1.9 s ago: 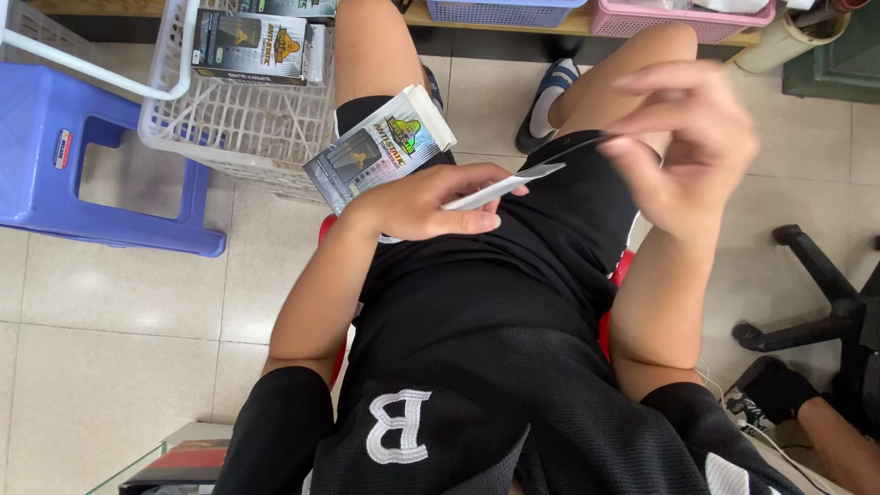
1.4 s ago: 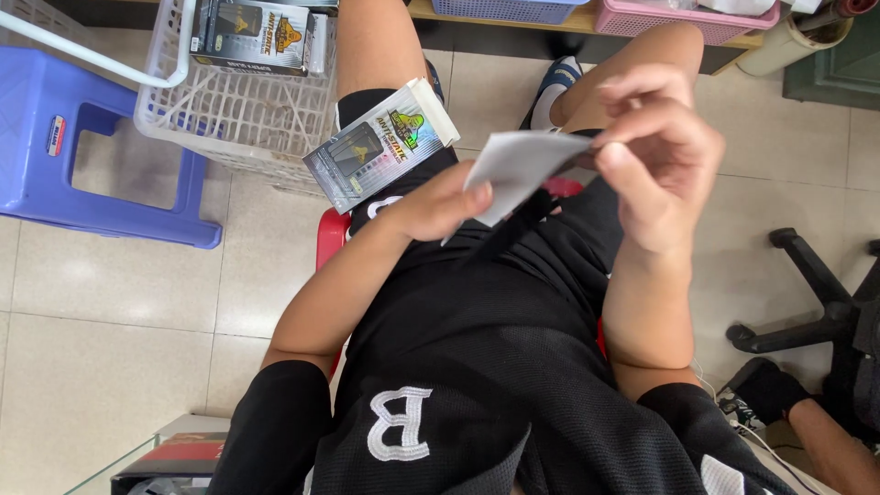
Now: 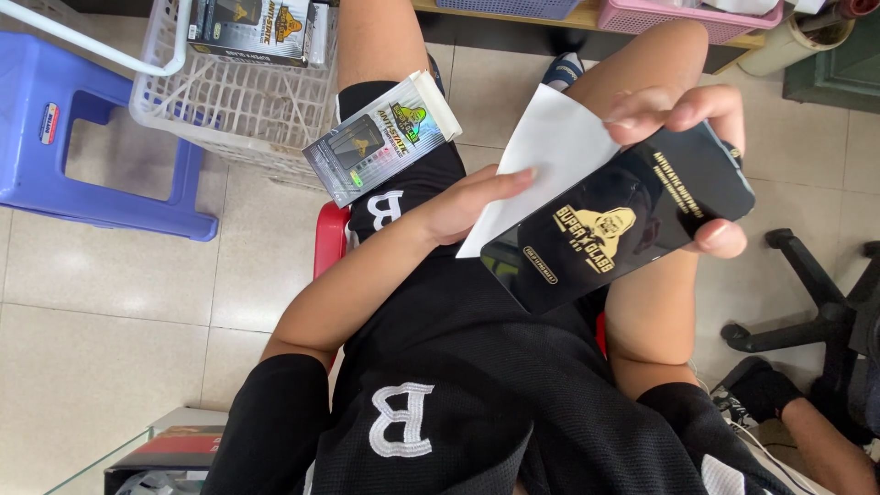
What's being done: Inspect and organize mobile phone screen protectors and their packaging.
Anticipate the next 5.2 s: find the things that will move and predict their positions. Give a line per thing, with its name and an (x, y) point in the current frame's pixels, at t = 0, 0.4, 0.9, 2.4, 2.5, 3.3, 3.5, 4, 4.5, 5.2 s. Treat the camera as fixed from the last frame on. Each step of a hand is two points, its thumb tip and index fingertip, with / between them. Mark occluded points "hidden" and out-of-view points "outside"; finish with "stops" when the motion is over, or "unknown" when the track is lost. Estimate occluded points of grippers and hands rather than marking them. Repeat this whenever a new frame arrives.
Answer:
black glass screen protector with gold print: (615, 217) (562, 221) (464, 116) (547, 179) (546, 177) (708, 173) (705, 188) (658, 179) (654, 154) (533, 150)
white protective sleeve: (539, 162) (524, 200) (405, 100) (509, 161) (511, 157) (506, 167) (512, 177) (521, 193) (520, 188) (492, 173)
left hand: (528, 172)/(562, 177) (507, 177)/(593, 229) (389, 110)/(497, 86) (503, 168)/(558, 218) (503, 165)/(563, 208) (492, 160)/(503, 148) (504, 173)/(508, 158) (499, 186)/(519, 174) (518, 190)/(511, 168) (503, 161)/(498, 151)
right hand: (702, 225)/(679, 119) (636, 220)/(596, 104) (482, 335)/(442, 252) (620, 163)/(589, 62) (586, 149)/(589, 67) (839, 204)/(845, 190) (854, 216)/(847, 190) (722, 179)/(796, 152) (686, 154)/(782, 123) (542, 159)/(550, 135)

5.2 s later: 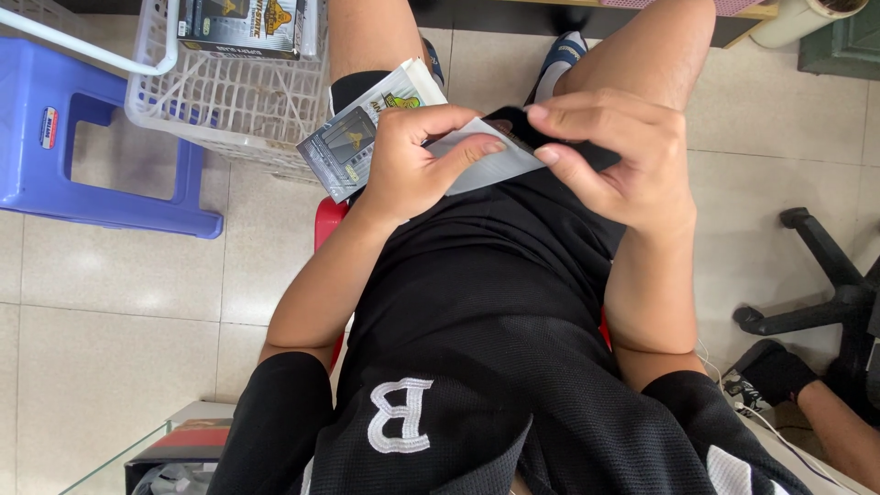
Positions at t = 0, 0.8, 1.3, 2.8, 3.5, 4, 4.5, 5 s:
white protective sleeve: (488, 158) (504, 158) (507, 151) (553, 70) (553, 86) hidden hidden hidden
silver Antistatic box marked 15 Pro Max: (360, 131) (360, 131) (360, 131) (426, 100) (448, 114) (476, 106) (442, 149) (430, 174)
left hand: (499, 145)/(494, 135) (495, 143)/(494, 124) (494, 137)/(500, 116) (465, 145)/(429, 69) (480, 156)/(466, 89) (494, 158)/(475, 48) (455, 210)/(434, 107) (464, 214)/(456, 142)
right hand: (540, 142)/(547, 115) (538, 150)/(562, 114) (507, 158)/(523, 122) (599, 74)/(637, 44) (590, 76)/(618, 18) (515, 171)/(525, 73) (480, 177)/(469, 99) (476, 194)/(468, 134)

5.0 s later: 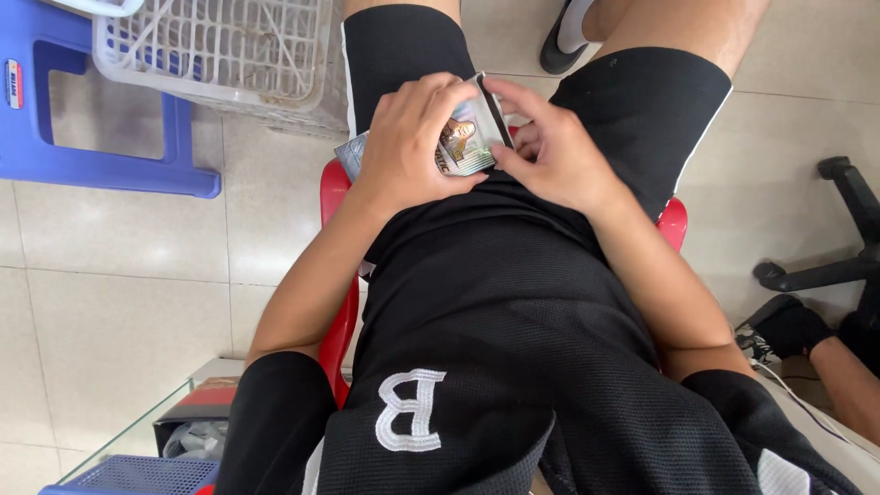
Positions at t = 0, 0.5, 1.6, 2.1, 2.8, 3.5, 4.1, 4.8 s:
silver Antistatic box marked 15 Pro Max: (447, 138) (450, 139) (452, 136) (451, 140) (445, 164) (441, 168) (440, 166) (424, 179)
left hand: (480, 178)/(474, 92) (487, 178)/(486, 110) (497, 168)/(484, 123) (499, 177)/(475, 140) (501, 205)/(488, 170) (504, 209)/(494, 171) (509, 206)/(494, 169) (497, 158)/(482, 149)
right hand: (495, 155)/(488, 82) (501, 132)/(493, 89) (498, 158)/(486, 96) (500, 163)/(490, 107) (505, 128)/(490, 110) (503, 119)/(506, 124) (501, 127)/(507, 123) (484, 144)/(494, 131)

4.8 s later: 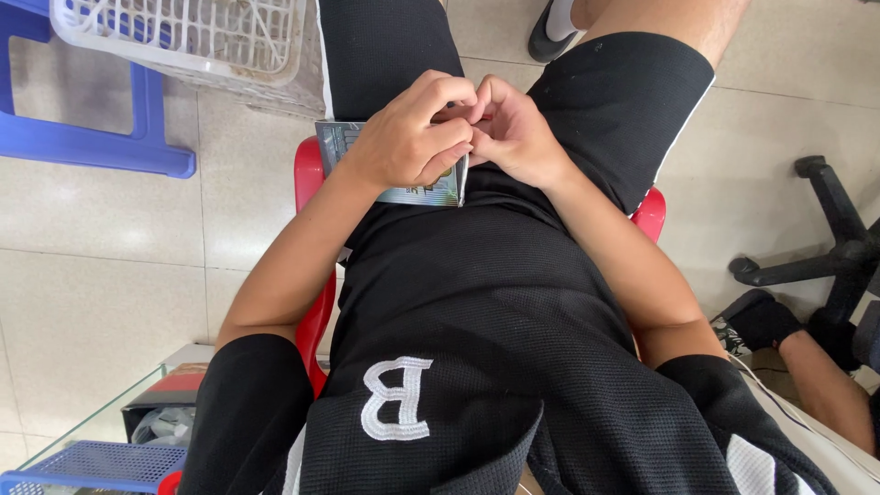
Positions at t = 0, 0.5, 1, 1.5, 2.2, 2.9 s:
silver Antistatic box marked 15 Pro Max: (399, 168) (408, 158) (404, 157) (478, 55) outside outside
left hand: (475, 147)/(460, 137) (440, 112)/(446, 91) (378, 63)/(419, 78) (408, 25)/(448, 19) outside outside
right hand: (464, 131)/(474, 117) (464, 126)/(462, 111) (458, 139)/(438, 104) (531, 57)/(464, 77) outside outside

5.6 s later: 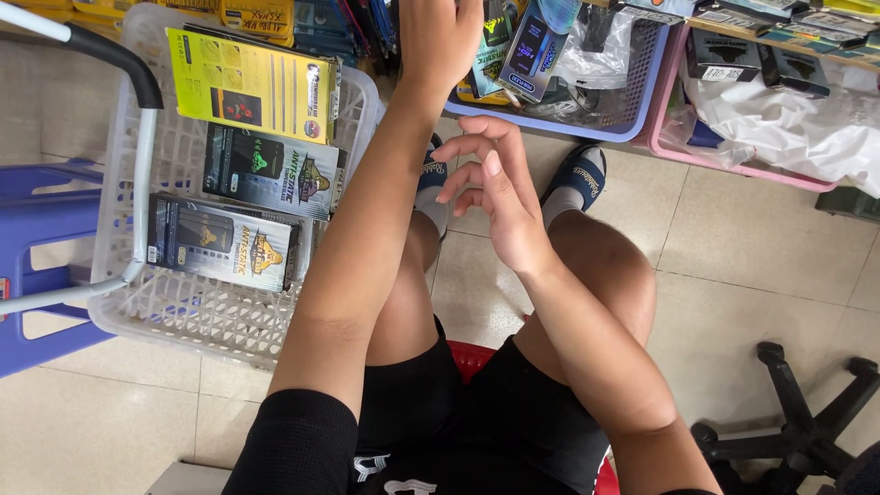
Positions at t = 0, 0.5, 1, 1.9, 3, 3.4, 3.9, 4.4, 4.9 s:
silver and black Super X Glass box: (223, 243) (223, 243) (234, 224) outside outside outside outside outside outside
left hand: outside/(461, 6) (420, 142)/(411, 108) (261, 258)/(231, 173) (388, 492)/(451, 436) outside outside outside outside outside
right hand: (493, 155)/(466, 123) (487, 187)/(460, 140) (420, 257)/(409, 216) outside outside outside outside outside outside

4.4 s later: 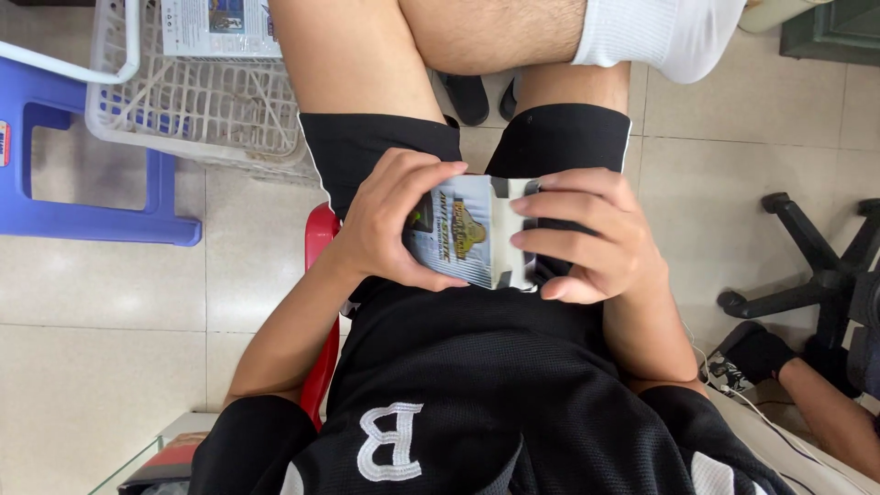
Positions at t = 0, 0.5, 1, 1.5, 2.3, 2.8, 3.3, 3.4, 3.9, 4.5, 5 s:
silver and black Super X Glass box: (461, 231) (459, 256) (475, 232) (425, 225) (365, 162) (268, 156) (183, 134) (163, 125) (168, 95) stops
stack of white-sleeved screen protectors: hidden hidden hidden hidden (534, 154) (500, 157) (421, 189) (409, 200) (418, 183) (422, 186) (420, 204)
left hand: (466, 280)/(459, 168) (455, 297)/(443, 176) (479, 282)/(457, 164) (420, 305)/(273, 147) (223, 214)/(207, 93) (172, 134)/(230, 62) (139, 110)/(135, 96) (119, 104)/(114, 95) (195, 98)/(113, 91) (284, 94)/(262, 71) (433, 168)/(426, 149)
right hand: (532, 296)/(520, 237) (521, 261)/(526, 250) (566, 220)/(530, 206) (528, 169)/(504, 115) (566, 156)/(550, 127) (537, 153)/(524, 124) (453, 177)/(446, 155) (439, 188)/(435, 164) (463, 152)/(472, 145) (473, 142)/(472, 142) (459, 166)/(456, 161)

